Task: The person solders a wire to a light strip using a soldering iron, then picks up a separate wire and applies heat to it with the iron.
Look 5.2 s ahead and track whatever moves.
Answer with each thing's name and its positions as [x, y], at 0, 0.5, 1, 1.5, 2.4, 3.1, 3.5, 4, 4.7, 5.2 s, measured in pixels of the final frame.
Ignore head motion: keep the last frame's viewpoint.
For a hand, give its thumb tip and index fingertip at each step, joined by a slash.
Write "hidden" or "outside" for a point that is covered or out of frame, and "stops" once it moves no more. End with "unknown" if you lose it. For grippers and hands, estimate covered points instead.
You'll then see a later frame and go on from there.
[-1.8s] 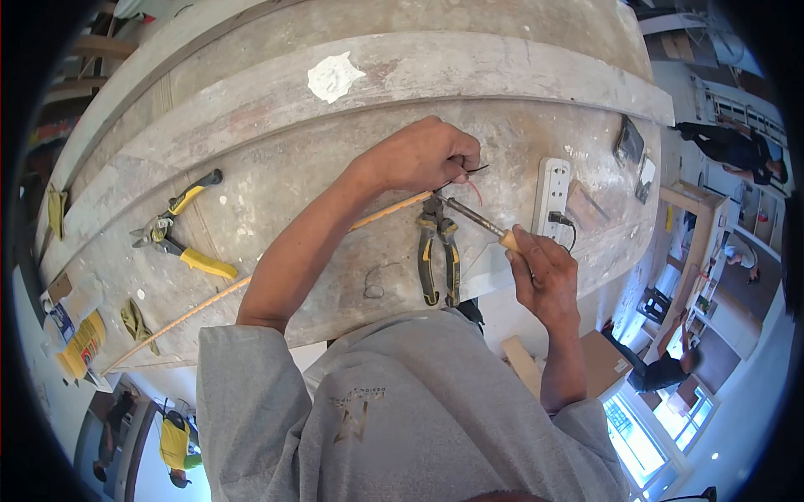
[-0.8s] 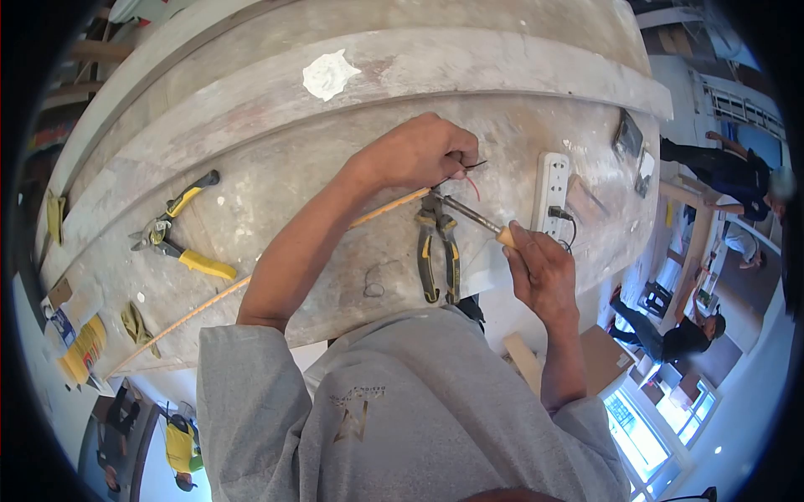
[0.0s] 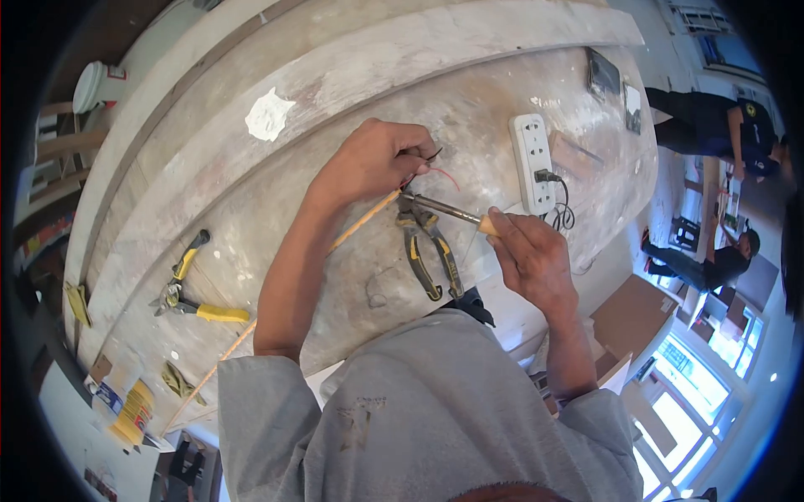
right hand: [495, 239]/[494, 206] [493, 255]/[499, 223] [488, 254]/[494, 223] stops

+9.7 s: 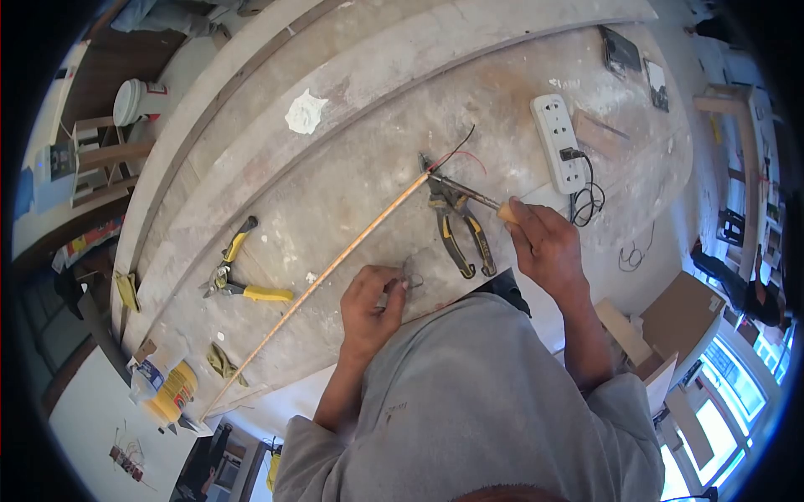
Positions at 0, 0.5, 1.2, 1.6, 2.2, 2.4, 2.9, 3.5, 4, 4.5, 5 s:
soldering iron with wooden handle: [499, 207] [498, 211] [530, 207] [543, 218] [598, 215] [618, 243] [648, 241] [653, 211] [640, 285] [570, 348] [557, 259]
short black wire: [456, 148] [456, 148] [456, 148] [448, 138] [498, 239] [496, 354] [581, 412] [644, 371] [561, 475] [420, 482] [484, 329]
left hand: [402, 280]/[400, 270] [391, 239]/[390, 223] [411, 131]/[405, 125] [444, 137]/[421, 130] [437, 192]/[443, 190] [432, 246]/[441, 231] [528, 343]/[524, 334] [592, 327]/[584, 339] [515, 405]/[491, 418] [404, 414]/[388, 417] [486, 322]/[477, 323]
right hand: [513, 226]/[514, 197] [512, 227]/[513, 199] [537, 228]/[543, 202] [548, 236]/[557, 213] [519, 245]/[525, 209] [520, 290]/[524, 246] [572, 289]/[575, 277] [608, 273]/[606, 280] [570, 332]/[566, 343] [469, 379]/[466, 367] [509, 290]/[509, 294]

